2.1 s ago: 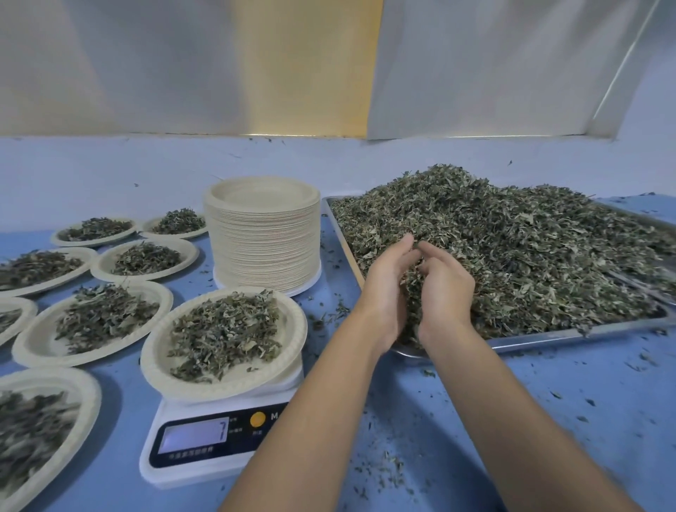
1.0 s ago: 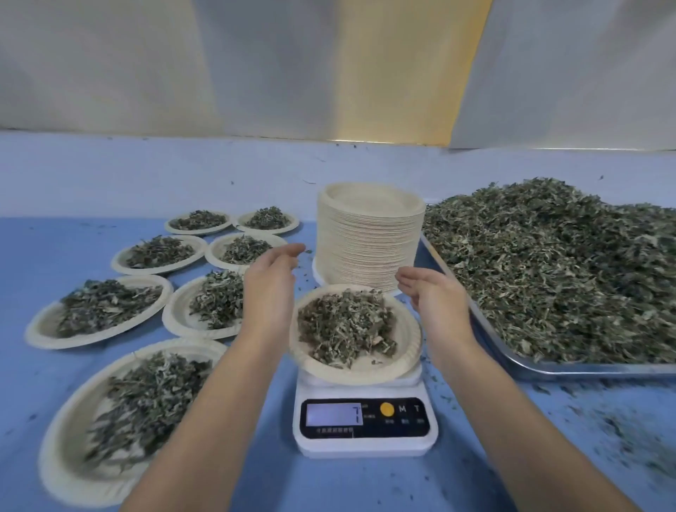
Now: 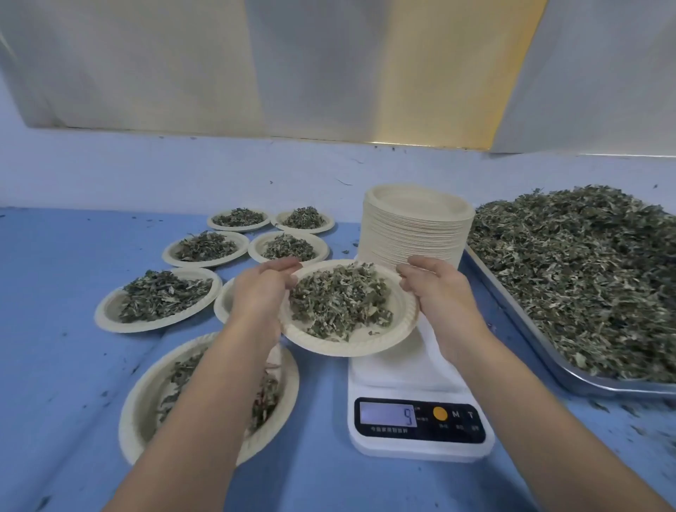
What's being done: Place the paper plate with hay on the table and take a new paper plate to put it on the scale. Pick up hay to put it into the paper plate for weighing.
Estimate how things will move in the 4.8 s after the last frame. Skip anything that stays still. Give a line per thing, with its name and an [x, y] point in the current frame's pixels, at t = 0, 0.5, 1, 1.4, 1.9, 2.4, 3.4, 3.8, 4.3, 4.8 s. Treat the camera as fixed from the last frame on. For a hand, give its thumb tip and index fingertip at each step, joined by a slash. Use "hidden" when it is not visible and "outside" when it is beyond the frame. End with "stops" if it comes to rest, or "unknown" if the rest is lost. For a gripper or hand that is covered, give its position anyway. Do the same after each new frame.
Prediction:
paper plate with hay: [346, 307] [223, 289] [107, 347] [56, 393] [36, 405] [77, 385] stops
left hand: [292, 287]/[301, 264] [134, 248]/[150, 221] [49, 226]/[71, 204] [69, 240]/[91, 220] [91, 246]/[114, 225] [227, 224]/[243, 209] [356, 229]/[374, 213] [356, 234]/[378, 220] stops
right hand: [404, 283]/[403, 259] [283, 281]/[277, 279] [152, 313]/[159, 317] [132, 338]/[138, 344] [130, 341]/[146, 343] [268, 237]/[257, 241] [410, 210]/[405, 216] [414, 205]/[401, 203] [405, 204]/[396, 200] [419, 204]/[404, 192]

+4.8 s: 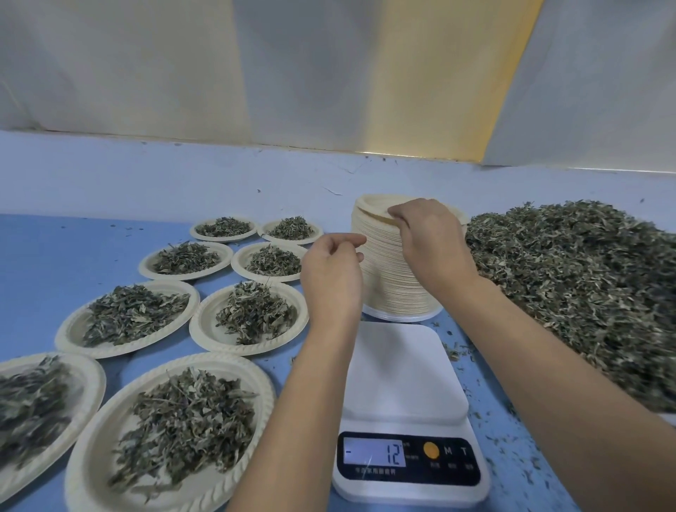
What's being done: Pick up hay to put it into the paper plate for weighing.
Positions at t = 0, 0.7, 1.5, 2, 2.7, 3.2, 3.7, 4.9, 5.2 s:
beige paper plate: [409, 210] [402, 234] [391, 344] [391, 359] stops
left hand: [343, 250]/[366, 237] [344, 233]/[348, 253] [325, 278]/[329, 314] [326, 295]/[322, 332] [461, 261]/[486, 281] [491, 255]/[526, 269] [482, 261]/[515, 273] [478, 264]/[510, 276] [485, 269]/[519, 282]
right hand: [410, 218]/[394, 206] [397, 249]/[382, 237] [452, 296]/[456, 321] [445, 311]/[476, 339] [540, 361]/[556, 336] [521, 313]/[531, 301] [506, 313]/[500, 299] [506, 324]/[503, 312] [516, 324]/[515, 317]

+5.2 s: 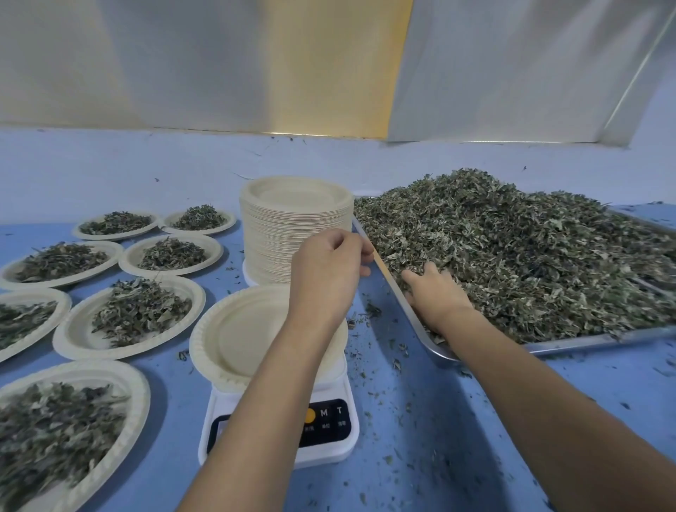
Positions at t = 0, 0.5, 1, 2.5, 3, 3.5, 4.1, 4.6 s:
handful of dried hay: hidden [444, 277] [433, 229] [254, 261] [244, 267] [247, 260] [253, 260] [256, 275]
left hand: [351, 237]/[378, 246] [372, 256]/[394, 262] [370, 252]/[395, 260] [234, 250]/[258, 245] [223, 271]/[241, 266] [230, 261]/[240, 260] [233, 259]/[250, 258] [230, 257]/[248, 261]
right hand: [409, 287]/[410, 281] [458, 235]/[467, 228] [447, 210]/[431, 202] [244, 241]/[241, 248] [228, 237]/[236, 260] [209, 256]/[232, 258] [240, 247]/[237, 255] [261, 240]/[248, 240]

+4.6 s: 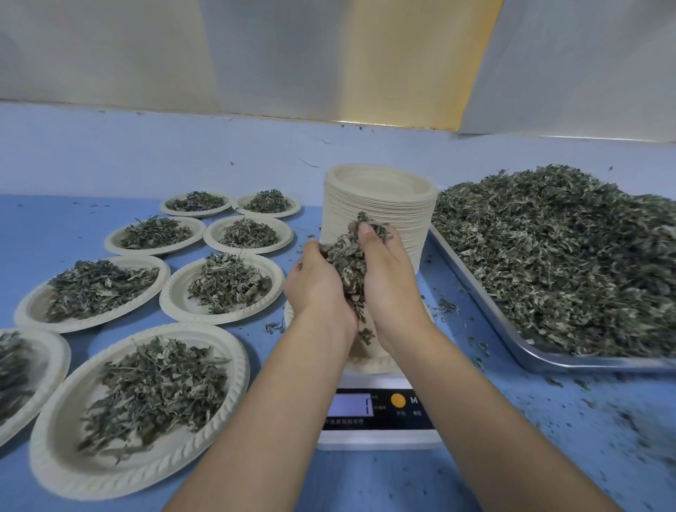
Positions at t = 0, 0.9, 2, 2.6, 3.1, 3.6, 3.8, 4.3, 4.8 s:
handful of dried hay: [349, 259] [332, 258] [314, 249] [316, 252] [316, 253] [314, 254] [314, 254] [321, 262] [318, 261]
left hand: [323, 239]/[340, 244] [300, 221]/[310, 228] [294, 217]/[305, 225] [297, 221]/[308, 228] [292, 221]/[306, 229] [290, 224]/[302, 231] [291, 226]/[302, 232] [301, 230]/[316, 232] [293, 227]/[306, 232]
right hand: [358, 225]/[346, 224] [364, 234]/[360, 248] [376, 212]/[351, 230] [383, 221]/[372, 204] [356, 237]/[341, 243] [363, 230]/[341, 236] [368, 231]/[342, 226] [320, 248]/[314, 223] [329, 267]/[324, 255]

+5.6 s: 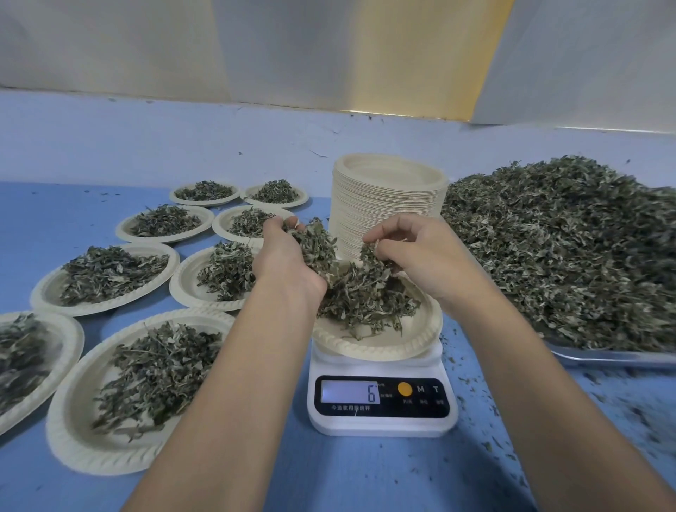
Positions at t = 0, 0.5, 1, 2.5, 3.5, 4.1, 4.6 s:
handful of dried hay: [315, 248] [313, 249] [315, 250] [453, 223] [576, 277] hidden hidden
left hand: [290, 217]/[302, 222] [289, 223]/[302, 227] [293, 224]/[303, 227] [430, 195]/[446, 202] [596, 244]/[596, 254] [559, 255]/[562, 220] [545, 217]/[538, 209]
right hand: [372, 244]/[362, 239] [369, 234]/[364, 228] [368, 239]/[361, 233] [459, 201]/[450, 200] [581, 259]/[565, 257] [593, 253]/[593, 241] [525, 237]/[514, 236]

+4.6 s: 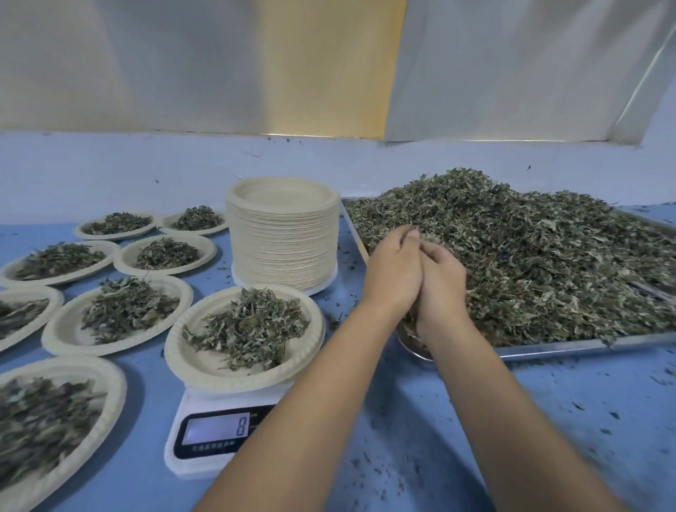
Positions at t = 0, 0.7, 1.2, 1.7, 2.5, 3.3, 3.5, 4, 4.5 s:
small pinch of dried hay: hidden hidden [243, 297] [223, 261] [195, 275] [230, 275] [231, 272] [236, 271] [240, 266]
left hand: [413, 229]/[413, 221] [198, 235]/[217, 226] [210, 243]/[227, 234] [225, 235]/[257, 234] [190, 257]/[194, 251] [223, 253]/[245, 250] [231, 249]/[250, 246] [230, 235]/[251, 244] [250, 247]/[249, 246]
right hand: [404, 248]/[397, 248] [248, 284]/[244, 268] [254, 292]/[234, 291] [223, 258]/[208, 238] [208, 328]/[226, 299] [240, 238]/[236, 229] [236, 244]/[230, 234] [240, 249]/[230, 243] [250, 235]/[245, 231]

